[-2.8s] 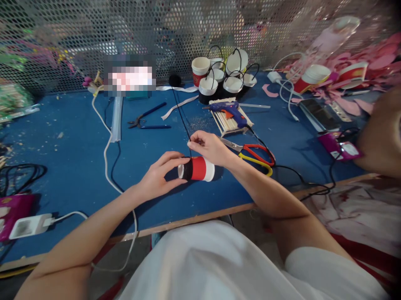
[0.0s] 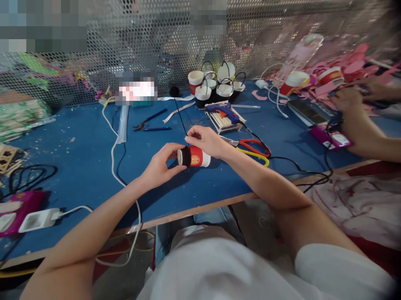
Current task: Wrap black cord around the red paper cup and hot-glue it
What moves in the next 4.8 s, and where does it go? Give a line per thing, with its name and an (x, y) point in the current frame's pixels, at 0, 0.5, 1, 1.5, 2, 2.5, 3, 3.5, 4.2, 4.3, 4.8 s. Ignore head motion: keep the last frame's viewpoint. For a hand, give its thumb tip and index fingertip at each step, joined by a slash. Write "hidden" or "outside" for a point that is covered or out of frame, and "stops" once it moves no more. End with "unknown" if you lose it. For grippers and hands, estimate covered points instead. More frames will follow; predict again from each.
red paper cup with black cord wrapping: (194, 157) (196, 161) (194, 157) (191, 155) (188, 151) (184, 148) stops
blue hot glue gun: (224, 111) (224, 111) (224, 111) (222, 107) (221, 109) (213, 136) (213, 142) (213, 145) stops
left hand: (185, 167)/(186, 149) (184, 169)/(192, 150) (183, 167)/(186, 150) (180, 165)/(183, 147) (181, 162)/(182, 144) (177, 158)/(178, 141) stops
right hand: (186, 139)/(189, 141) (182, 142)/(185, 143) (225, 104)/(219, 104) (229, 115)/(228, 110) (216, 122)/(221, 126) (208, 145)/(213, 147) (207, 149)/(209, 147) (208, 151)/(211, 150) (209, 151)/(210, 152) stops

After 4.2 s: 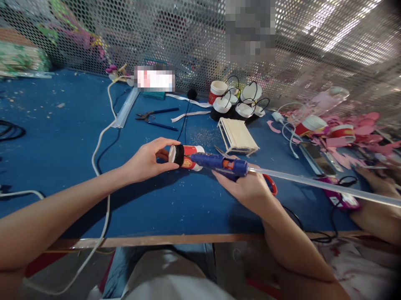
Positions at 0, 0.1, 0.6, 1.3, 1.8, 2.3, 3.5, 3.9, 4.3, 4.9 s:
red paper cup with black cord wrapping: (187, 157) (186, 157) (187, 157) (188, 159) (188, 160) (189, 161) (188, 157) (188, 160) (191, 164) (188, 157)
blue hot glue gun: (223, 164) (222, 165) (222, 165) (225, 161) (227, 162) (228, 161) (225, 166) (227, 162) (227, 160) (234, 155)
left hand: (178, 166)/(180, 145) (178, 165)/(179, 145) (179, 165)/(179, 146) (177, 167)/(183, 149) (176, 166)/(184, 152) (176, 166)/(185, 154) (179, 167)/(179, 148) (178, 170)/(182, 149) (178, 169)/(187, 156) (178, 167)/(180, 147)
right hand: (217, 171)/(216, 171) (216, 172)/(216, 173) (217, 171)/(214, 173) (217, 169)/(218, 164) (219, 170)/(222, 170) (219, 170)/(224, 175) (219, 173)/(219, 174) (220, 169)/(219, 169) (220, 166)/(219, 167) (219, 164)/(222, 164)

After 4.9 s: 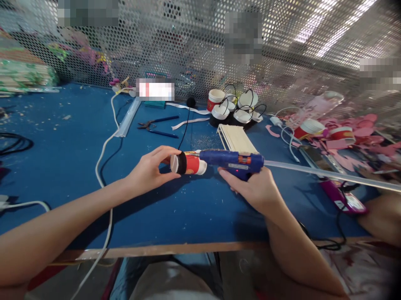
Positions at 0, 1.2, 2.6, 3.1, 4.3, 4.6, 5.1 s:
red paper cup with black cord wrapping: (189, 164) (198, 183) (202, 190) (202, 192) (202, 193) (199, 181) (192, 169)
blue hot glue gun: (234, 162) (241, 139) stops
black cord: (186, 127) hidden (200, 141) (197, 141) (194, 142) (187, 134) (187, 134)
left hand: (179, 174)/(181, 155) (182, 190)/(192, 172) (187, 197)/(197, 179) (189, 199)/(196, 180) (187, 200)/(201, 181) (188, 192)/(190, 169) (184, 167)/(184, 163)

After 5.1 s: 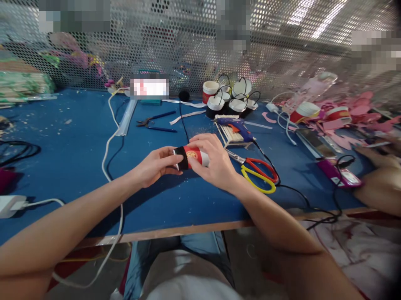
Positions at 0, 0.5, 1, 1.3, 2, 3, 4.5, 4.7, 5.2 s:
red paper cup with black cord wrapping: (191, 157) (192, 157) (194, 162) (195, 167) (201, 172) (197, 175) (198, 168) (193, 161) (190, 157)
black cord: (183, 123) (183, 123) (183, 123) (188, 126) (195, 127) (192, 130) (189, 124) stops
left hand: (184, 156)/(184, 154) (184, 171)/(185, 149) (178, 168)/(192, 160) (179, 170)/(194, 166) (188, 181)/(194, 163) (187, 180)/(192, 163) (184, 174)/(192, 159) (182, 171)/(188, 153) (181, 168)/(182, 148)
right hand: (192, 157)/(189, 149) (198, 144)/(199, 139) (194, 149)/(194, 152) (190, 149)/(192, 161) (194, 149)/(195, 153) (191, 167)/(192, 169) (211, 137)/(212, 156) (258, 127)/(257, 154) (253, 132)/(248, 132)

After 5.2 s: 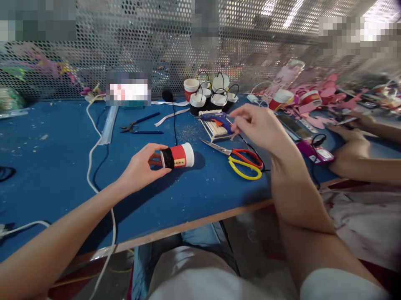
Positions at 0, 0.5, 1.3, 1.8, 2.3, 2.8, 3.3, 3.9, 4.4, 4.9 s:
red paper cup with black cord wrapping: (177, 157) (179, 161) (176, 159) (175, 157) (176, 159) (177, 159) (178, 161) (180, 163) (181, 164) (179, 161)
blue hot glue gun: (219, 121) (218, 115) (211, 146) (207, 156) (210, 155) (210, 155) (210, 152) (211, 150) (208, 150) (210, 155)
left hand: (169, 169)/(168, 149) (169, 172)/(171, 152) (169, 169)/(168, 150) (170, 167)/(169, 149) (170, 170)/(170, 149) (170, 171)/(170, 151) (169, 171)/(172, 152) (168, 170)/(173, 155) (170, 171)/(174, 156) (173, 174)/(171, 153)
right hand: (233, 125)/(228, 125) (224, 124)/(226, 119) (205, 157)/(209, 159) (206, 162)/(204, 165) (206, 164)/(210, 164) (208, 163)/(209, 166) (209, 159)/(208, 164) (211, 157)/(208, 162) (208, 158)/(208, 161) (211, 162)/(209, 168)

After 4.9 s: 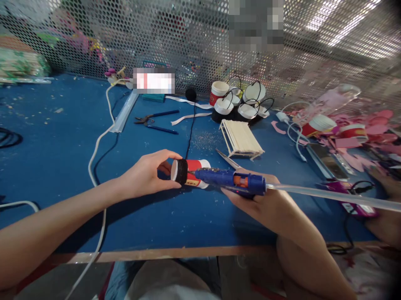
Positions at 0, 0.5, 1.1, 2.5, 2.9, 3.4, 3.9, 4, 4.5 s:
red paper cup with black cord wrapping: (190, 172) (191, 174) (192, 177) (192, 170) (195, 177) (201, 195) (199, 193) (200, 195) (203, 198)
blue hot glue gun: (234, 180) (235, 177) (238, 174) (257, 127) (245, 134) (255, 143) stops
black cord: (192, 128) (192, 128) (192, 128) (192, 128) (192, 128) (195, 135) (209, 130) (208, 131) (200, 137)
left hand: (181, 186)/(183, 160) (182, 188)/(184, 162) (181, 189)/(185, 164) (181, 184)/(179, 159) (182, 191)/(183, 164) (183, 203)/(194, 182) (185, 203)/(191, 177) (185, 206)/(193, 179) (184, 205)/(197, 187)
right hand: (231, 187)/(226, 192) (230, 184)/(232, 190) (231, 185)/(232, 188) (250, 137)/(257, 145) (247, 136)/(252, 139) (190, 164)/(186, 171) (208, 151)/(211, 158) (205, 153)/(210, 161) (196, 164)/(201, 171)

